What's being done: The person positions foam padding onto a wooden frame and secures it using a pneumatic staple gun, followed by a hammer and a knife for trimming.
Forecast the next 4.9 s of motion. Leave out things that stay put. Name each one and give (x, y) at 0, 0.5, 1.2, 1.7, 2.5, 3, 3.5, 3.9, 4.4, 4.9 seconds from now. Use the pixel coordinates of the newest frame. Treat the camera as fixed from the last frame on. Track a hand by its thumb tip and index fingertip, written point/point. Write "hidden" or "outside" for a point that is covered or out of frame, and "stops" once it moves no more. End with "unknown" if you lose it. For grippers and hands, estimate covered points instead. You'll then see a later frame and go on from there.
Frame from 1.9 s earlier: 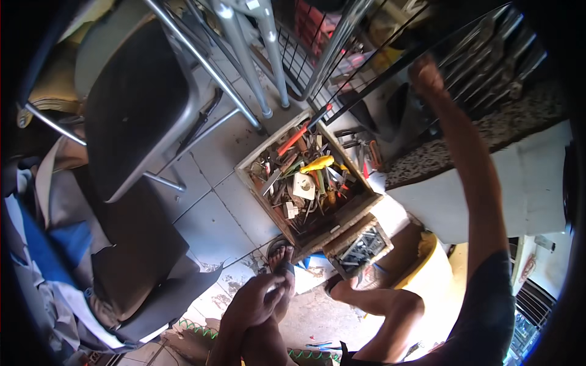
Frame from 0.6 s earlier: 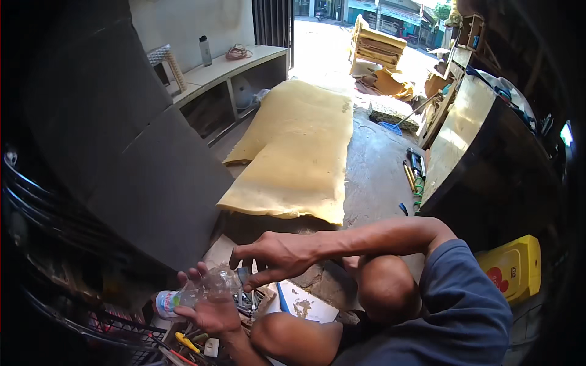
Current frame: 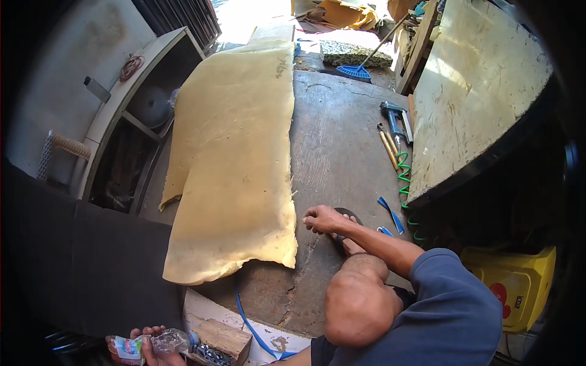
clear plastic bottle with amber liquid: (151, 345) (144, 315) (186, 285) (157, 271) (240, 255) (194, 254) (229, 271) (245, 311) (198, 314) (220, 231)
yellow foam sheet: (236, 160) (236, 160) (228, 155) (202, 43) (308, 11) outside (246, 48) outside (231, 136) (253, 111)
left hand: (144, 338)/(135, 328) (152, 295)/(134, 290) (181, 270)/(180, 271) (152, 256)/(146, 255) (247, 250)/(236, 247) (195, 243)/(187, 239) (223, 264)/(226, 261) (237, 306)/(238, 305) (189, 312)/(184, 307) (210, 217)/(211, 210)
right hand: (303, 219)/(305, 221) (283, 199)/(293, 191) (268, 179)/(269, 181) outside outside outside (288, 63)/(291, 59) (282, 84)/(286, 83) (293, 134)/(291, 137) (340, 197)/(340, 194)

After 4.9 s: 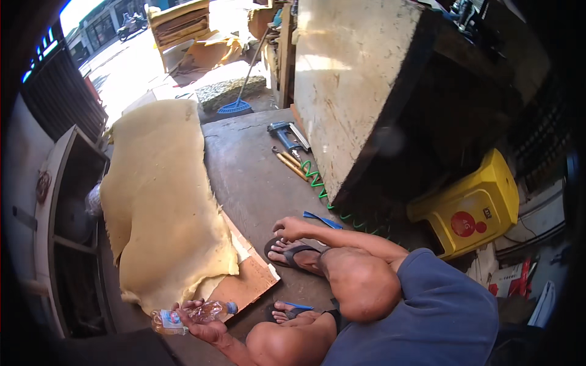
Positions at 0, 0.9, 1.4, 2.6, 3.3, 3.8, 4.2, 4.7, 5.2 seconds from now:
clear plastic bottle with amber liquid: (192, 317) (197, 290) (205, 232) (353, 226) (336, 230) stops
yellow foam sheet: (165, 201) (165, 201) (165, 201) (175, 206) (192, 235) (200, 260) (205, 259) (205, 240) (213, 239)
left hand: (177, 311)/(175, 304) (194, 280)/(181, 274) (230, 233)/(214, 227) (198, 273)/(194, 277) (213, 335)/(209, 331) (238, 344)/(235, 339) (247, 342)/(247, 334) (264, 323)/(264, 315) (244, 341)/(238, 336)
right hand: (276, 234)/(275, 231) (310, 246)/(307, 242) (341, 230)/(338, 225) (361, 237)/(357, 218) (254, 254)/(254, 250) (270, 265)/(267, 262) (276, 269)/(282, 264) (285, 220)/(280, 218) (298, 225)/(295, 224)

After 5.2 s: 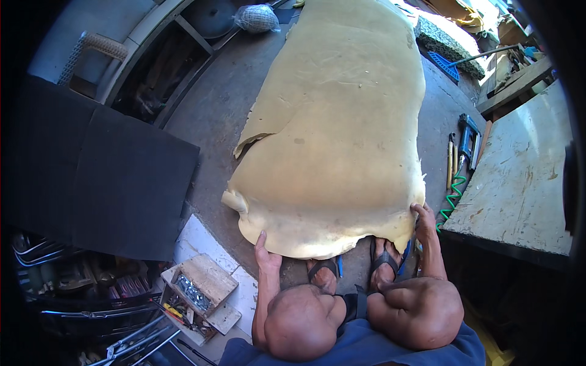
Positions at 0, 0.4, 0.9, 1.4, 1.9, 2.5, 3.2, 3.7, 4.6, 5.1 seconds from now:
yellow foam sheet: (339, 133) (336, 124) (336, 108) (268, 91) (306, 126) (309, 109) (324, 113) (318, 110) (319, 105) (322, 97)
left hand: (262, 231)/(262, 221) (257, 230)/(258, 223) (249, 209)/(251, 199) (129, 183)/(138, 168) (206, 213)/(202, 207) (241, 221)/(241, 219) (331, 189)/(332, 170) (329, 195)/(326, 173) (341, 227)/(354, 199) (345, 226)/(350, 198)
right hand: (412, 204)/(408, 198) (408, 201)/(408, 198) (403, 184)/(403, 174) (367, 102)/(369, 87) (356, 187)/(362, 179) (346, 192)/(357, 187) (349, 197)/(359, 189) (346, 193)/(351, 188) stops

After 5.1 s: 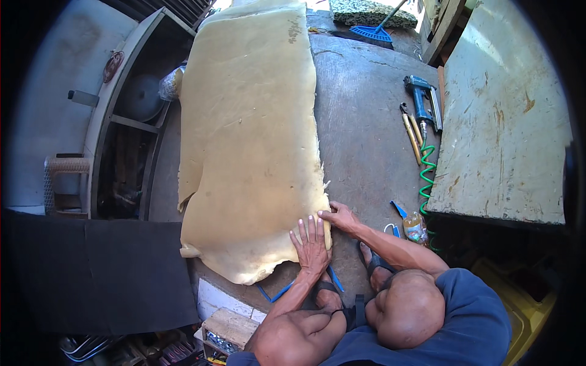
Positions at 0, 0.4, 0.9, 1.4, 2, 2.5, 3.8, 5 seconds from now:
yellow foam sheet: (252, 142) (252, 142) (246, 140) (239, 146) (181, 210) (205, 219) (187, 194) (195, 274)
long wooden frame panel: (249, 1) (249, 1) outside outside (233, 179) (240, 217) (273, 177) (261, 178)
left hand: (330, 244)/(321, 219) (326, 242)/(330, 221) (323, 245)/(320, 238) (315, 272)/(317, 257) outside/(225, 365) (263, 346)/(249, 337) (243, 263)/(218, 236) (260, 347)/(246, 334)
right hand: (318, 213)/(323, 206) (311, 193)/(321, 187) (305, 193)/(313, 182) (290, 188)/(299, 184) (203, 338)/(234, 301) (219, 179)/(176, 199) (226, 137)/(210, 141) (251, 320)/(236, 330)

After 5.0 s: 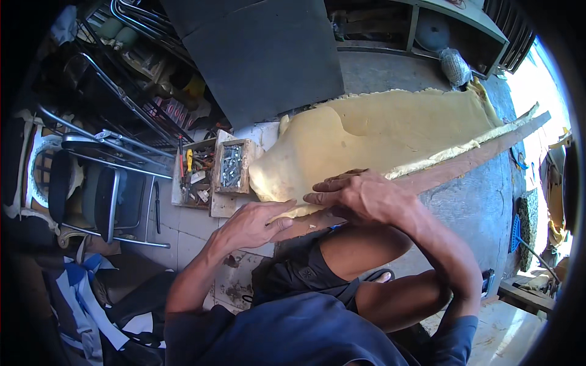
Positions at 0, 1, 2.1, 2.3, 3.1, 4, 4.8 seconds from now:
yellow foam sheet: (366, 142) (409, 139) (430, 132) (416, 127) (407, 134) stops
long wooden frame panel: (430, 178) (448, 171) (481, 162) (475, 158) (480, 153) (469, 160) (469, 161)
blue pneumatic staple gun: (486, 279) (486, 279) (485, 273) (496, 250) (457, 207) (454, 212) (439, 214)
left hand: (285, 224)/(290, 201) (297, 243)/(314, 211) (399, 214)/(425, 185) (395, 213)/(420, 186) (397, 210)/(422, 188) (365, 216)/(390, 196) (365, 214)/(388, 202)
right hand: (338, 211)/(312, 197) (362, 222)/(344, 200) (487, 268)/(483, 272) (488, 251)/(487, 252) (452, 220)/(451, 219) (450, 224)/(449, 213) (431, 228)/(434, 230)

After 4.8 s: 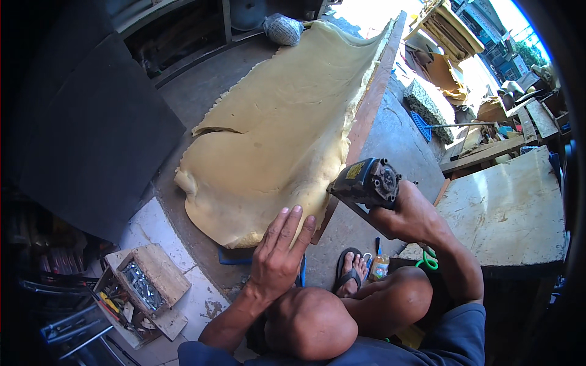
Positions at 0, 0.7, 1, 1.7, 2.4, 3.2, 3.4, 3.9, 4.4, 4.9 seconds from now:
yellow foam sheet: (279, 135) (274, 137) (275, 138) (279, 137) (277, 139) (293, 134) (292, 133) (289, 131) (283, 128) (258, 164)
long wooden frame panel: (366, 117) (361, 121) (363, 119) (365, 118) (361, 124) (365, 124) (363, 123) (360, 122) (351, 121) (353, 146)
blue pneumatic staple gun: (368, 188) (358, 211) (355, 211) (365, 212) (345, 236) (344, 232) (345, 233) (342, 233) (393, 186) (395, 210)
left hand: (297, 242)/(311, 218) (295, 243)/(307, 221) (292, 247)/(304, 226) (290, 245)/(302, 222) (298, 244)/(302, 234) (292, 242)/(299, 235) (289, 240)/(296, 233) (282, 243)/(291, 234) (294, 246)/(293, 232) (309, 258)/(302, 238)
right hand: (375, 213)/(376, 208) (369, 235)/(371, 233) (364, 234)/(368, 232) (368, 236)/(364, 231) (354, 259)/(351, 247) (354, 257)/(351, 247) (353, 257)/(349, 247) (351, 258)/(347, 249) (388, 194)/(387, 185) (389, 215)/(400, 202)

